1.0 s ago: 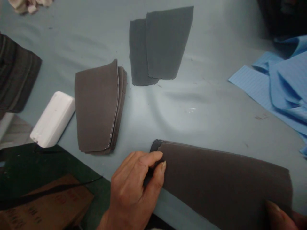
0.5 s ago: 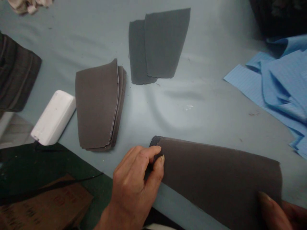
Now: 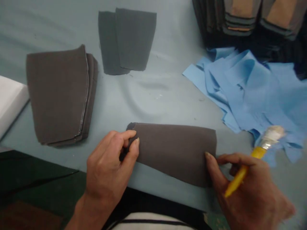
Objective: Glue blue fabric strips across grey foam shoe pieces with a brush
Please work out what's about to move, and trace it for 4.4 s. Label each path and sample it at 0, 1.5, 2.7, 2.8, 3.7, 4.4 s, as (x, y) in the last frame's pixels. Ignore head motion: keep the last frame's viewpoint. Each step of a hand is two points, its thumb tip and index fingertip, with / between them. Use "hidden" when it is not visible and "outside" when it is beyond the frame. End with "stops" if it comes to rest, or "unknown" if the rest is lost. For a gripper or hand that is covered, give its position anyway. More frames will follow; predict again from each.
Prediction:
yellow-handled glue brush: hidden (219, 156) (210, 145) (213, 145) (195, 141) (211, 145)
left hand: (135, 140)/(136, 136) (173, 151)/(169, 125) (171, 149)/(167, 122) (171, 150)/(167, 123) (164, 150)/(168, 124) (174, 153)/(168, 126)

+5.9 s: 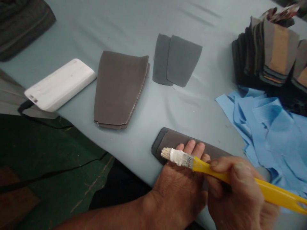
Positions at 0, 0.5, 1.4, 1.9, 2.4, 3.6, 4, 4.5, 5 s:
yellow-handled glue brush: (230, 177) (223, 166) (223, 170) (223, 166) (225, 161) (231, 168) (221, 164) hidden outside
left hand: (211, 180)/(209, 155) (213, 178)/(217, 152) (208, 174)/(212, 153) (208, 176)/(212, 154) (212, 175)/(211, 154) (211, 177)/(212, 153) (212, 179)/(214, 152) (209, 180)/(208, 154) (198, 173)/(208, 153)
right hand: (224, 163)/(208, 173) (215, 144)/(198, 158) (205, 151)/(195, 161) (205, 148)/(193, 158) (212, 140)/(196, 153) (223, 149)/(199, 153) (214, 145)/(196, 154) unknown

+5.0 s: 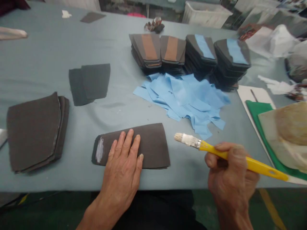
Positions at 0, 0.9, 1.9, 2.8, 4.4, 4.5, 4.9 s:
yellow-handled glue brush: (228, 155) (201, 141) hidden hidden (196, 73) (190, 70) (188, 66)
right hand: (234, 144)/(213, 151) (196, 128)/(188, 142) unknown

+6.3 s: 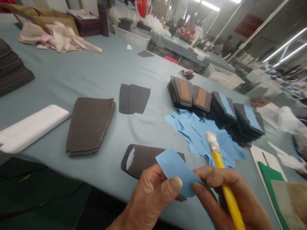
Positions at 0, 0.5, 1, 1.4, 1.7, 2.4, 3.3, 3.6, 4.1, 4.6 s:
yellow-handled glue brush: (223, 176) (216, 192) (190, 193) (170, 193) (162, 195) (163, 188) (155, 152) stops
blue fabric strip: (185, 175) (176, 188) (159, 213) (148, 222) (145, 221) (149, 201) (147, 172) (149, 171) (148, 169) (149, 168)
left hand: (180, 178)/(189, 173) (170, 184)/(176, 187) (168, 205)/(160, 216) (158, 225)/(149, 228) (152, 222)/(142, 229) (140, 195)/(132, 205) (138, 191)/(142, 181) (137, 190)/(141, 183) stops
right hand: (198, 183)/(210, 192) (191, 194)/(197, 200) unknown

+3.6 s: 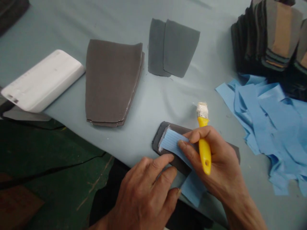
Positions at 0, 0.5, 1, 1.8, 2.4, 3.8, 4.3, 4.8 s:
yellow-handled glue brush: (204, 137) (200, 135) (200, 134) (198, 131) (197, 131) (195, 130) stops
left hand: (172, 181)/(175, 171) (172, 182)/(176, 173) (172, 182)/(176, 174) (174, 182)/(178, 174) (163, 153)/(168, 144) (162, 151)/(165, 146) (162, 150)/(164, 148) (164, 145)/(168, 140)
right hand: (182, 143)/(190, 144) (179, 141)/(187, 143) (179, 141)/(186, 142) (179, 141)/(184, 142) (180, 141)/(184, 140) (179, 140)/(182, 139) stops

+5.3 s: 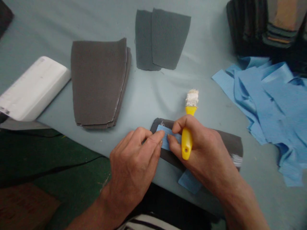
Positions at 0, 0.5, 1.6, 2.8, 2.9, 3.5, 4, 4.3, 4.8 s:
yellow-handled glue brush: (189, 124) (189, 124) (189, 124) (187, 122) (183, 121) (277, 155) (282, 157) (277, 155) (277, 157)
blue fabric strip: (185, 156) (185, 157) (185, 158) (185, 156) (183, 155) (200, 148) (198, 145) (196, 145) (190, 142)
left hand: (157, 141)/(164, 133) (157, 140)/(164, 131) (155, 142)/(165, 132) (156, 143)/(162, 131) (158, 142)/(163, 129) (158, 142)/(161, 126) stops
right hand: (173, 136)/(175, 134) (173, 138)/(174, 135) (172, 137)/(175, 134) (171, 136)/(170, 130) (170, 137)/(168, 127) (246, 158)/(248, 159) (250, 157)/(251, 159) (243, 154)/(245, 155) (246, 153)/(246, 154)

